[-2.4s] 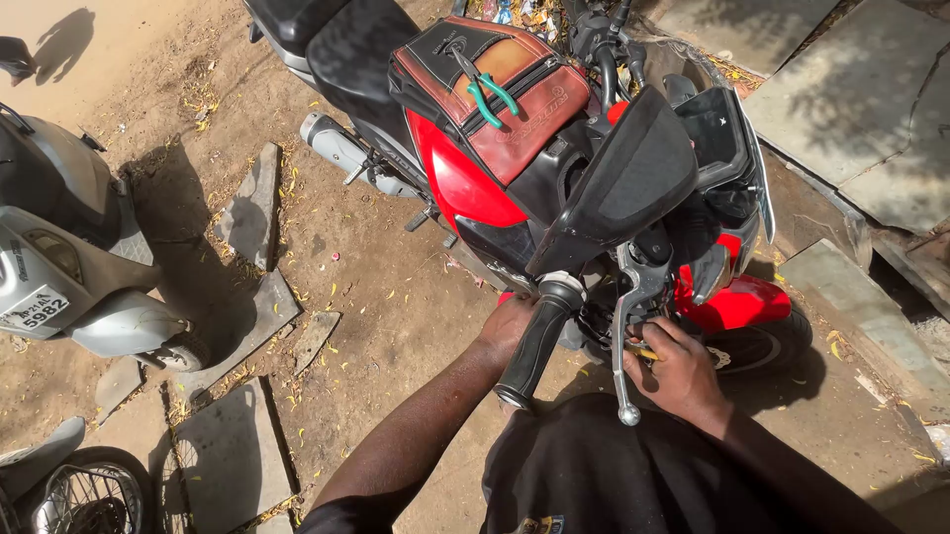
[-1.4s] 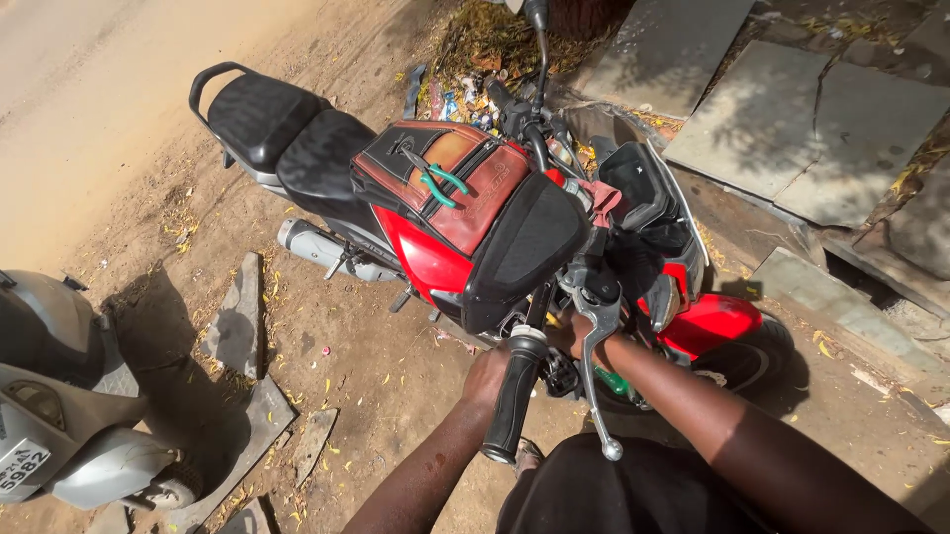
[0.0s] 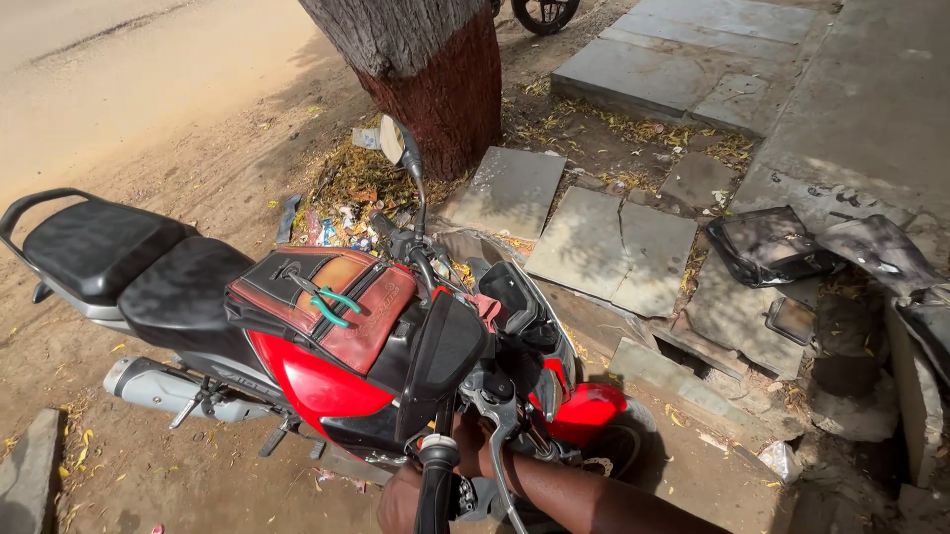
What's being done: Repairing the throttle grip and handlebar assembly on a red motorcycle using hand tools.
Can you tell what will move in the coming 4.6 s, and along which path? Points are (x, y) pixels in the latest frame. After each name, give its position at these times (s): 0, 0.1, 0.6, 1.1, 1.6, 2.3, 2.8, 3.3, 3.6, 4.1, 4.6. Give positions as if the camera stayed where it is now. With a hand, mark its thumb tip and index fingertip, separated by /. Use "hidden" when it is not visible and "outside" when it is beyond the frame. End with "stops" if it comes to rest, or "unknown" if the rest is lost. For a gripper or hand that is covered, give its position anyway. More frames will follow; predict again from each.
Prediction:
green-handled needle-nose pliers: (321, 295) (321, 295) (321, 295) (321, 295) (321, 295) (321, 295) (344, 329) outside outside outside outside
green-handled yellow screwdriver: hidden hidden hidden hidden (525, 494) (254, 439) (275, 277) (321, 281) (323, 288) stops
red cloth: hidden hidden hidden (462, 513) outside (244, 513) (255, 323) (300, 319) (380, 497) (460, 504) (487, 497)
left hand: (459, 479)/(437, 482) (457, 460)/(437, 468) (452, 459)/(420, 455) (452, 473)/(447, 470) outside (246, 480)/(247, 467) (263, 304)/(252, 325) (303, 295)/(283, 290) (369, 462)/(379, 456) (421, 459)/(424, 447) (430, 428)/(459, 428)
right hand: (449, 432)/(447, 401) (438, 459)/(435, 427) (443, 458)/(447, 437) (455, 440)/(462, 420) (517, 516)/(513, 506) (290, 370)/(313, 331) (326, 350)/(348, 331) outside outside outside outside

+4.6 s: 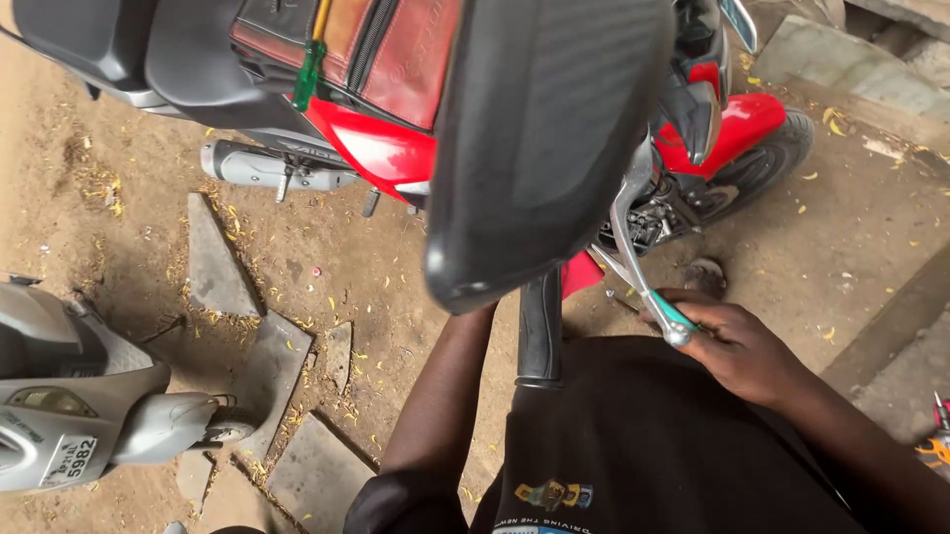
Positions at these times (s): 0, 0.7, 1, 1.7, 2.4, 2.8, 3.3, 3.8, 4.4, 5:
green-handled needle-nose pliers: (662, 309) hidden hidden (653, 288) (650, 260) (644, 273) (627, 279) (627, 267) (623, 267) (616, 259)
red cloth: (580, 273) hidden hidden (586, 268) (585, 271) (588, 268) (591, 264) (586, 255) (576, 252) (513, 281)
left hand: (500, 212)/(536, 204) (571, 248)/(542, 206) (578, 252)/(538, 207) (571, 244)/(536, 202) (575, 251)/(536, 197) (572, 234)/(541, 196) (569, 217)/(547, 201) (567, 211)/(543, 195) (565, 236)/(555, 225) (557, 234)/(557, 216)
right hand: (674, 339)/(650, 317) (671, 346)/(670, 328) (669, 346)/(678, 332) (666, 337)/(645, 281) (677, 318)/(650, 271) (651, 310)/(648, 283) (634, 310)/(638, 297) (630, 296)/(622, 302) (631, 297)/(623, 301) (629, 288)/(621, 295)

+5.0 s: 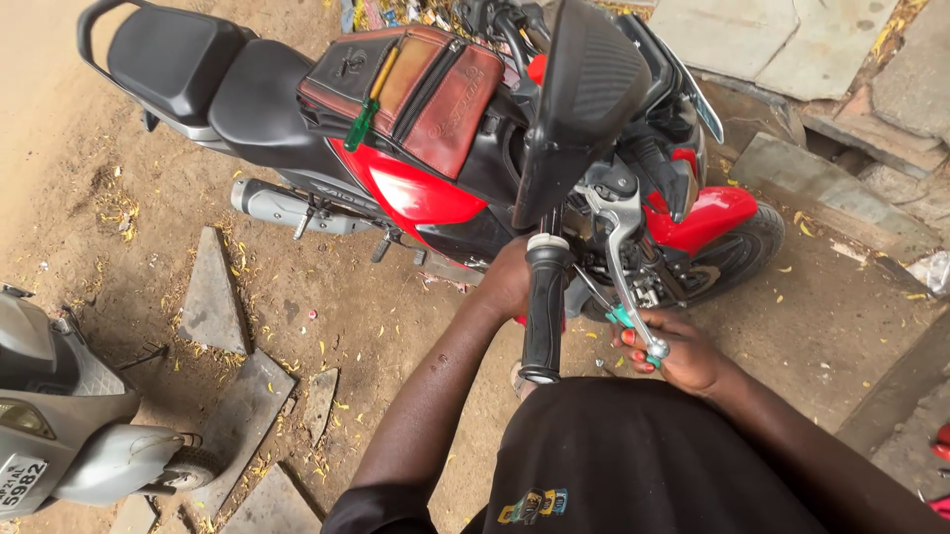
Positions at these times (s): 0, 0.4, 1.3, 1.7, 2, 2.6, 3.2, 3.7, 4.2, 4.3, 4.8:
red cloth: (521, 319) (523, 321) (567, 314) (573, 309) (574, 310) (576, 310) (577, 317) (581, 319) (582, 319) (583, 320) (590, 311)
left hand: (565, 279)/(566, 263) (564, 286)/(567, 265) (562, 279)/(563, 271) (563, 270)/(574, 257) (564, 271)/(573, 260) (560, 281)/(573, 265) (563, 274)/(560, 259) (567, 280)/(561, 243) stops
right hand: (627, 337)/(619, 344) (626, 330)/(613, 337) (632, 353)/(632, 323) (631, 354)/(635, 333) (632, 353)/(636, 336) (625, 344)/(635, 331) (641, 355)/(642, 336) (652, 355)/(646, 323) (646, 350)/(652, 329) (642, 348)/(650, 327) (637, 348)/(635, 322)

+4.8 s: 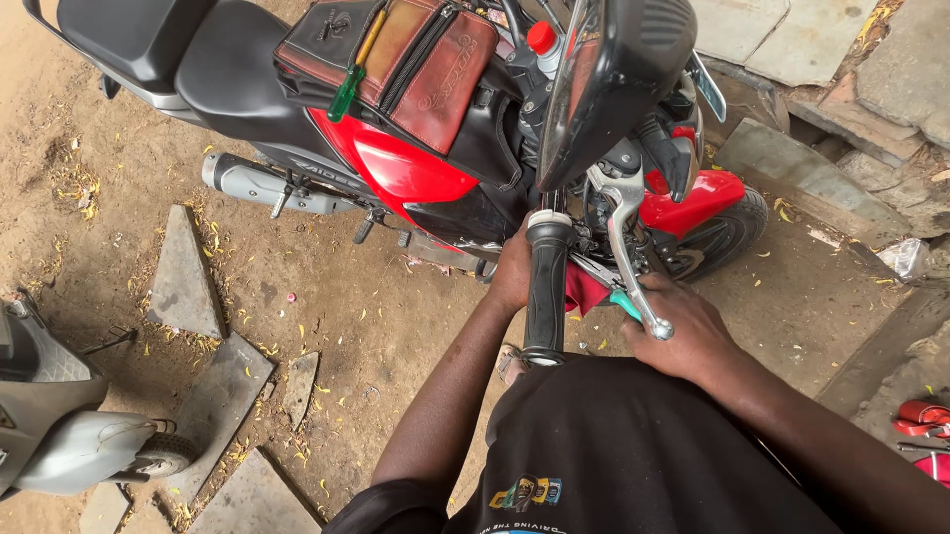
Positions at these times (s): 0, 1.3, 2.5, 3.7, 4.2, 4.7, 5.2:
green-handled needle-nose pliers: (617, 295) (605, 280) (622, 271) (615, 264) (611, 262) (611, 267) (622, 268)
red cloth: (583, 289) (575, 277) (506, 291) hidden hidden hidden hidden
left hand: (564, 258)/(558, 216) (557, 233)/(521, 203) (500, 239)/(502, 216) (560, 257)/(539, 199) (561, 252)/(547, 234) (567, 253)/(554, 238) (573, 253)/(558, 236)
right hand: (631, 327)/(630, 300) (600, 290)/(610, 280) (620, 295)/(628, 281) (621, 291)/(632, 279) (627, 291)/(628, 276) (625, 296)/(623, 279) (640, 303)/(632, 280)

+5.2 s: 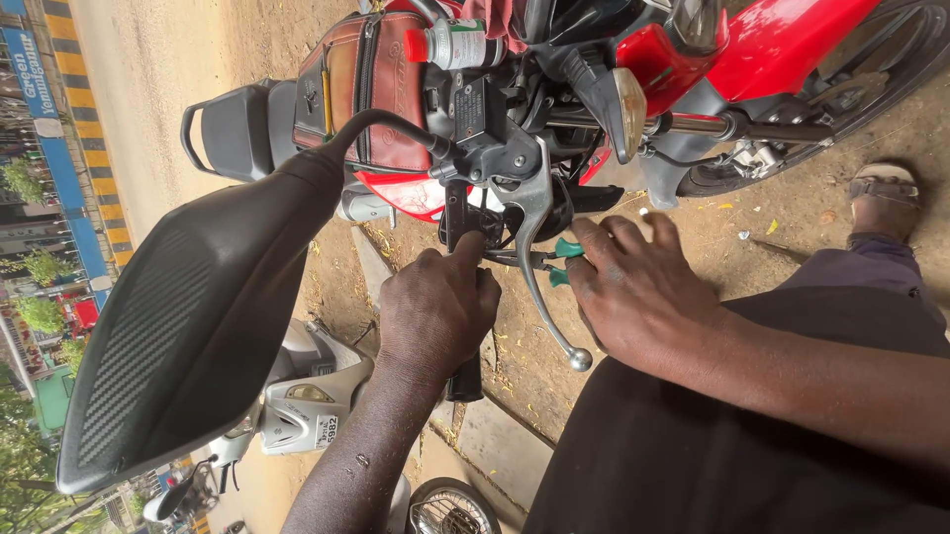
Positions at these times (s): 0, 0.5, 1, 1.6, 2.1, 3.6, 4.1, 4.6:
green-handled needle-nose pliers: (558, 261) (577, 317) (613, 309) (606, 318) (580, 307) (554, 312) (553, 298) (553, 292)
red cloth: hidden hidden (423, 360) (513, 301) (498, 333) (543, 273) (505, 299) (534, 288)
left hand: (486, 275)/(471, 259) (482, 277)/(469, 259) (381, 316)/(402, 326) (490, 303)/(469, 275) (494, 269)/(488, 227) (527, 262)/(486, 237) (483, 245)/(482, 228) (500, 236)/(499, 223)
right hand: (588, 297)/(580, 266) (600, 347)/(584, 340) (638, 347)/(617, 344) (612, 322)/(596, 323) (579, 309)/(579, 321) (564, 303)/(552, 322) (565, 297)/(562, 315) (561, 299)/(562, 316)

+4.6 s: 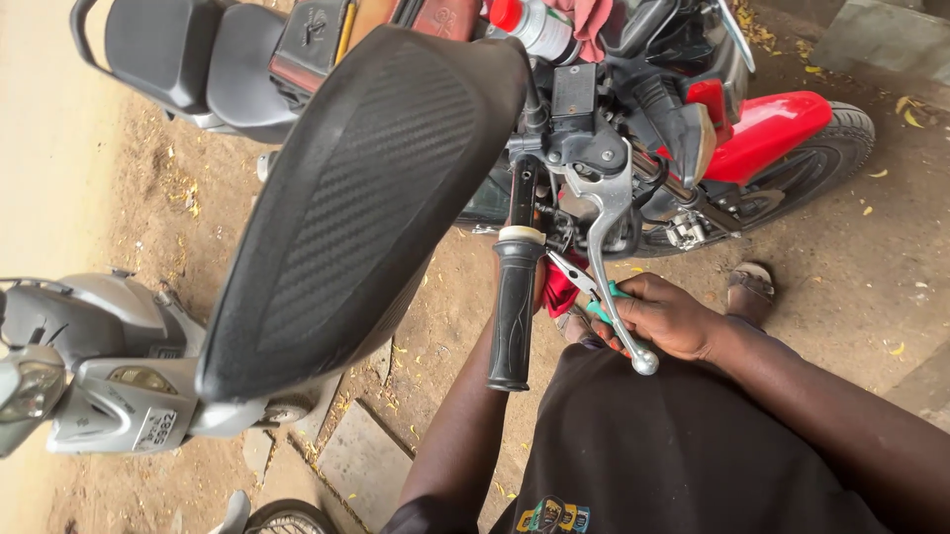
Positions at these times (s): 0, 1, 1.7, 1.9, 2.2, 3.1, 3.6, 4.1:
green-handled needle-nose pliers: (597, 294) (604, 294) (645, 275) (648, 264) (655, 248) (678, 241) (679, 251) (683, 243)
red cloth: (560, 288) (539, 276) (595, 275) (606, 277) (569, 263) (627, 276) (641, 290) (645, 273)
black throttle grip: (514, 311) (514, 311) (536, 303) (539, 313) (548, 282) (568, 327) (574, 347) (583, 334)
left hand: (540, 226)/(540, 213) (532, 203)/(512, 186) (576, 259)/(530, 185) (580, 258)/(519, 198) (595, 265)/(540, 181) (634, 292)/(590, 272) (641, 308)/(599, 280) (648, 291)/(605, 263)
right hand: (608, 302)/(596, 320) (615, 299)/(604, 324) (651, 281)/(653, 320) (658, 274)/(660, 312) (663, 259)/(668, 293) (690, 252)/(702, 277) (697, 257)/(676, 279) (702, 251)/(676, 270)

